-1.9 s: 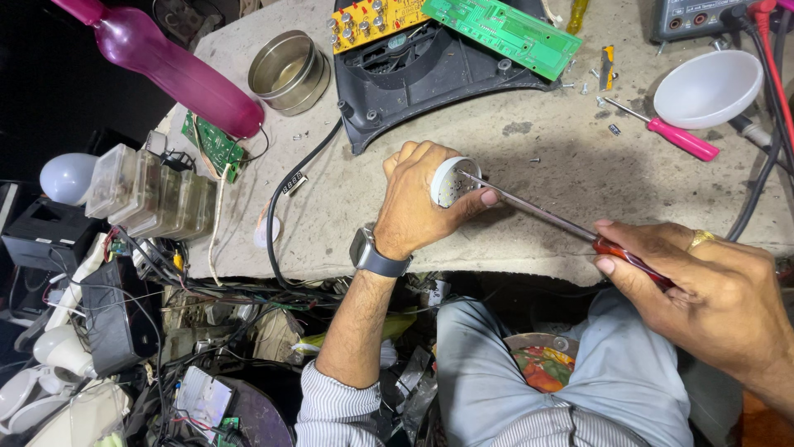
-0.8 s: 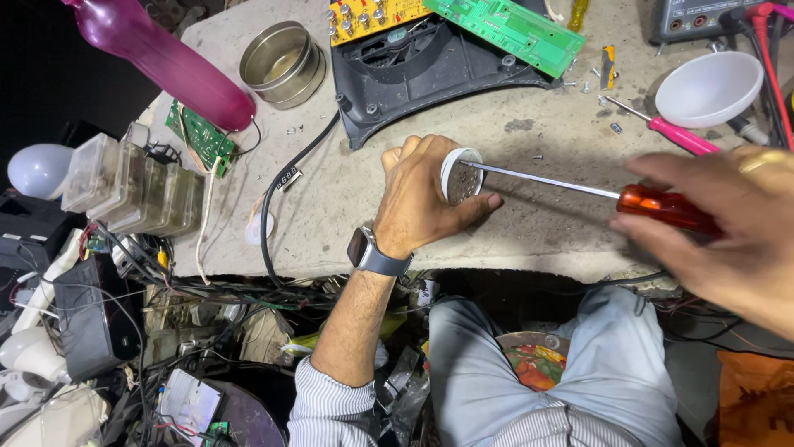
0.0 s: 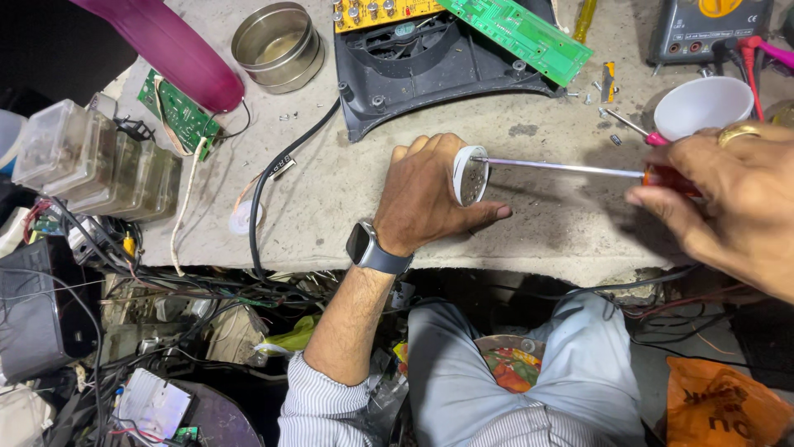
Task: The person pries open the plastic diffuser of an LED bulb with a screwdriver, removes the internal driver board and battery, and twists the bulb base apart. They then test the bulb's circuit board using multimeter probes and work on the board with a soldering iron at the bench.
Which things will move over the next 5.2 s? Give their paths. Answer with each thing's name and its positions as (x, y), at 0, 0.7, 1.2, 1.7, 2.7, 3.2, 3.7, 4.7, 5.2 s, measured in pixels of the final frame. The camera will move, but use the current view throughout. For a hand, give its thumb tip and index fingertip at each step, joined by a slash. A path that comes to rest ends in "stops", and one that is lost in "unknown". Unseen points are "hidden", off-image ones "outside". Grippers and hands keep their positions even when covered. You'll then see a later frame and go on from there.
long red-handled screwdriver: (639, 175) (558, 171) (531, 174) (683, 182) (690, 204) (642, 204) stops
white bulb housing with metal base: (460, 174) (457, 179) (455, 181) (458, 179) (451, 176) (432, 165) (439, 165) (443, 149) (415, 150)
round white LED plate: (473, 178) (469, 179) (468, 182) (470, 182) (465, 177) (451, 166) (459, 166) (494, 161) (461, 199)
small green driver board: hidden hidden hidden hidden hidden hidden hidden (456, 149) (433, 154)
left hand: (505, 218)/(472, 162) (497, 222)/(460, 169) (497, 223)/(457, 164) (505, 223)/(470, 166) (501, 226)/(462, 160) (496, 217)/(452, 141) (491, 210)/(459, 135) (458, 187)/(440, 115) (449, 167)/(439, 135)
right hand: (639, 192)/(644, 156) (557, 195)/(560, 171) (541, 193)/(545, 184) (558, 169)/(567, 175) (561, 190)/(573, 171) (494, 160)/(506, 158) (483, 166)/(491, 123) (476, 198)/(502, 127) (467, 243)/(480, 217)

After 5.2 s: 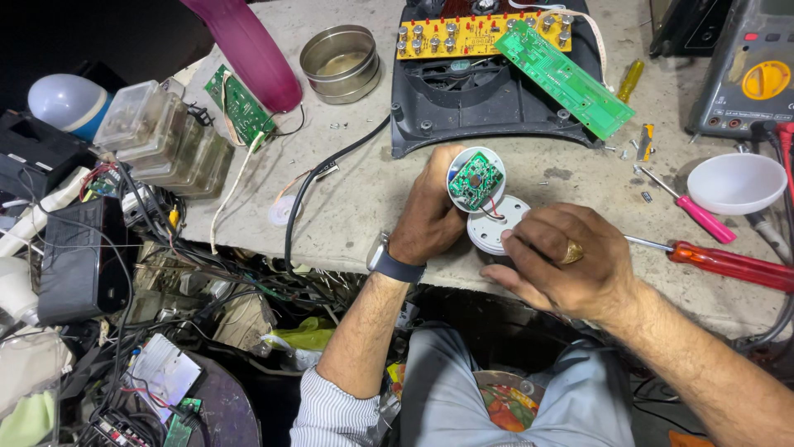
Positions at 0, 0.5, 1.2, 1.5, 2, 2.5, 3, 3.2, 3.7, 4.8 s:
white bulb housing with metal base: (459, 174) (472, 188) (485, 200) (489, 198) (470, 207) (444, 207) (452, 219) (458, 216) (474, 231) (477, 208)
round white LED plate: (496, 225) (502, 245) (507, 260) (493, 260) (511, 228) (491, 239) (473, 276) (472, 267) (478, 275) (511, 278)
small green driver board: (475, 180) (486, 198) (497, 214) (508, 217) (483, 237) (453, 244) (457, 260) hidden hidden (507, 258)
blue cylindrical battery: hidden hidden hidden hidden hidden (408, 218) (416, 242) hidden hidden (489, 239)
left hand: (488, 195)/(484, 164) (488, 205)/(493, 172) (492, 219)/(497, 184) (488, 217)/(486, 179) (478, 203)/(471, 167) (465, 209)/(458, 187) (464, 214)/(455, 188) (456, 203)/(452, 185) (480, 207)/(461, 208) (482, 200)/(458, 203)
right hand: (494, 267)/(512, 244) (505, 223)/(500, 187) (509, 233)/(501, 190) (512, 230)/(521, 197) (492, 266)/(478, 258) (444, 294)/(433, 278) (462, 234)/(466, 222) (459, 231)/(479, 212) (481, 239)/(510, 253) (523, 245)/(523, 245)

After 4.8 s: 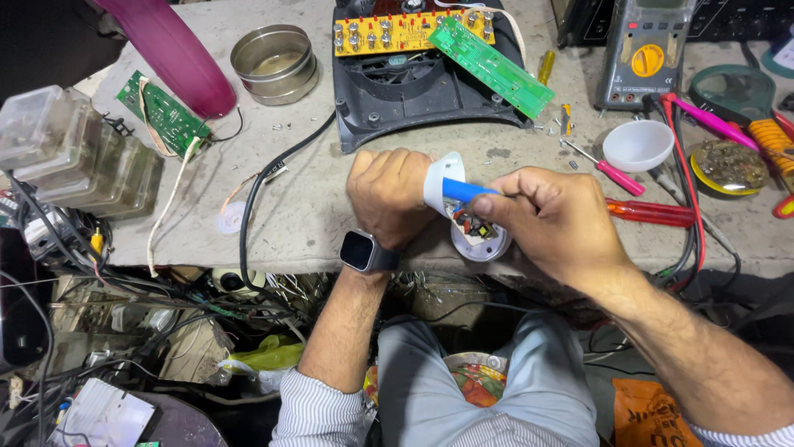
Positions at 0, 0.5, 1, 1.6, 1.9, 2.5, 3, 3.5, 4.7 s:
white bulb housing with metal base: (440, 181) (438, 192) (430, 190) (425, 177) (430, 172) (427, 174) (416, 188) (434, 210) (437, 219)
round white LED plate: (480, 242) (472, 230) (473, 221) (461, 217) (478, 225) (474, 208) (482, 208) (497, 220) (493, 220)
small green driver board: (474, 225) (476, 213) (472, 211) (462, 199) (469, 187) (470, 177) (451, 187) (480, 192) (476, 193)
blue cylindrical battery: (468, 192) (523, 152) (526, 150) (495, 177) (501, 138) (461, 166) stops
left hand: (444, 174)/(422, 179) (437, 161)/(421, 174) (433, 161)/(412, 167) (422, 174)/(412, 162) (431, 178)/(414, 159) (450, 195)/(408, 151) (432, 218)/(407, 146) (435, 249)/(381, 181) (417, 252)/(385, 218)
right hand: (488, 209)/(487, 210) (554, 143)/(514, 177) (541, 140)/(513, 167) (479, 194)/(496, 146) (490, 130)/(512, 112) (452, 238)/(499, 158) (475, 233)/(479, 173) (482, 255)/(498, 154) (472, 247)/(515, 196)

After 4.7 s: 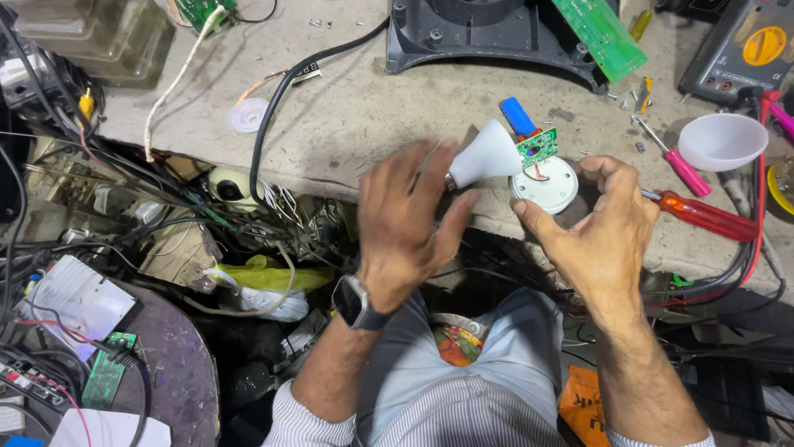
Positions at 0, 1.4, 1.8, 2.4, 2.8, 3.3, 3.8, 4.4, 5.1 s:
round white LED plate: (546, 185) (570, 171) stops
grey cable with two wire leads: (289, 273) (289, 273) (289, 273) (289, 273) (289, 273) (250, 249) (243, 255) (319, 325) (316, 332)
left hand: (468, 198)/(448, 148) (367, 263)/(351, 252) (363, 301)/(357, 297) (339, 300)/(338, 296) (252, 288)/(252, 288) (282, 235)/(244, 229) (272, 237)/(231, 222) (329, 357)/(329, 366) (293, 340)/(303, 328)
right hand: (519, 209)/(591, 162) (548, 299)/(559, 292) (660, 206)/(678, 188) unknown

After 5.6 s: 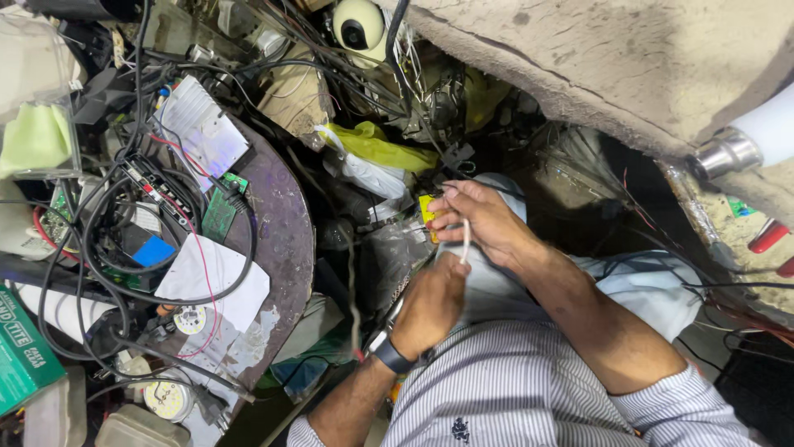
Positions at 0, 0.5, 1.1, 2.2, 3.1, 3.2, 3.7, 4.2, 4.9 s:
grey cable with two wire leads: (466, 242) (476, 299) (467, 262) (534, 239) (508, 254) (542, 255) (607, 228) (591, 223) (599, 226)
left hand: (462, 269)/(465, 267) (438, 228)/(440, 225) (416, 195)/(427, 189) (509, 187)/(519, 167) (460, 263)/(451, 244) (524, 245)/(515, 226) (645, 181)/(633, 178) (634, 176)/(624, 172) (639, 170)/(625, 171)
right hand: (454, 192)/(444, 193) (462, 232)/(461, 235) (490, 243)/(482, 236) (579, 240)/(574, 237) (579, 265)/(566, 253) (635, 282)/(624, 268) (665, 222)/(665, 216) (651, 213)/(652, 205) (666, 217)/(663, 211)

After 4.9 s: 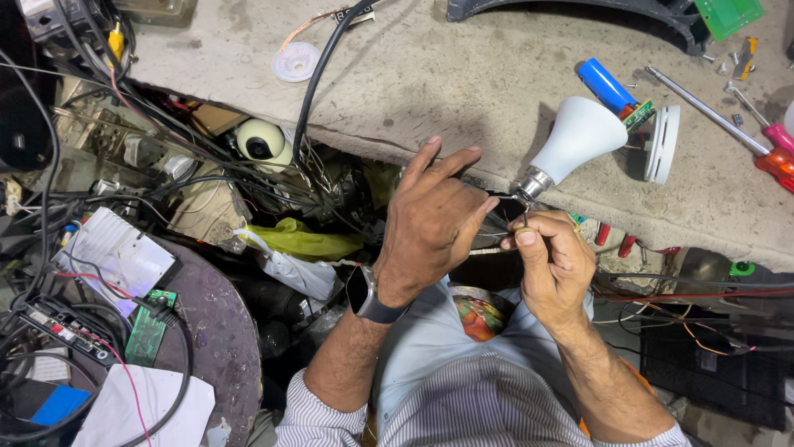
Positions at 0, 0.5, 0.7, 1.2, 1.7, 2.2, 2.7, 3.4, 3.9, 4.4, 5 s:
grey cable with two wire leads: (488, 250) (488, 249) (488, 247) (489, 249) (487, 252) (486, 254) (487, 253) (487, 253) (499, 249) (512, 246) (521, 246)
left hand: (491, 203)/(483, 205) (491, 204)/(480, 206) (491, 203)/(481, 205) (492, 204)/(482, 206) (492, 206)/(478, 212) (491, 205)/(477, 212) (491, 206)/(479, 212) (490, 205)/(477, 214) (504, 197)/(499, 202) (515, 198)/(509, 202) (525, 198)/(519, 201)
right hand: (522, 230)/(520, 227) (523, 227)/(520, 224) (521, 223)/(517, 221) (524, 222)/(519, 222) (524, 224)/(518, 221) (522, 224)/(516, 223) (524, 226)/(517, 223) (521, 226)/(515, 223) (529, 221)/(526, 219) (532, 223)/(531, 217) (539, 224)/(539, 216)

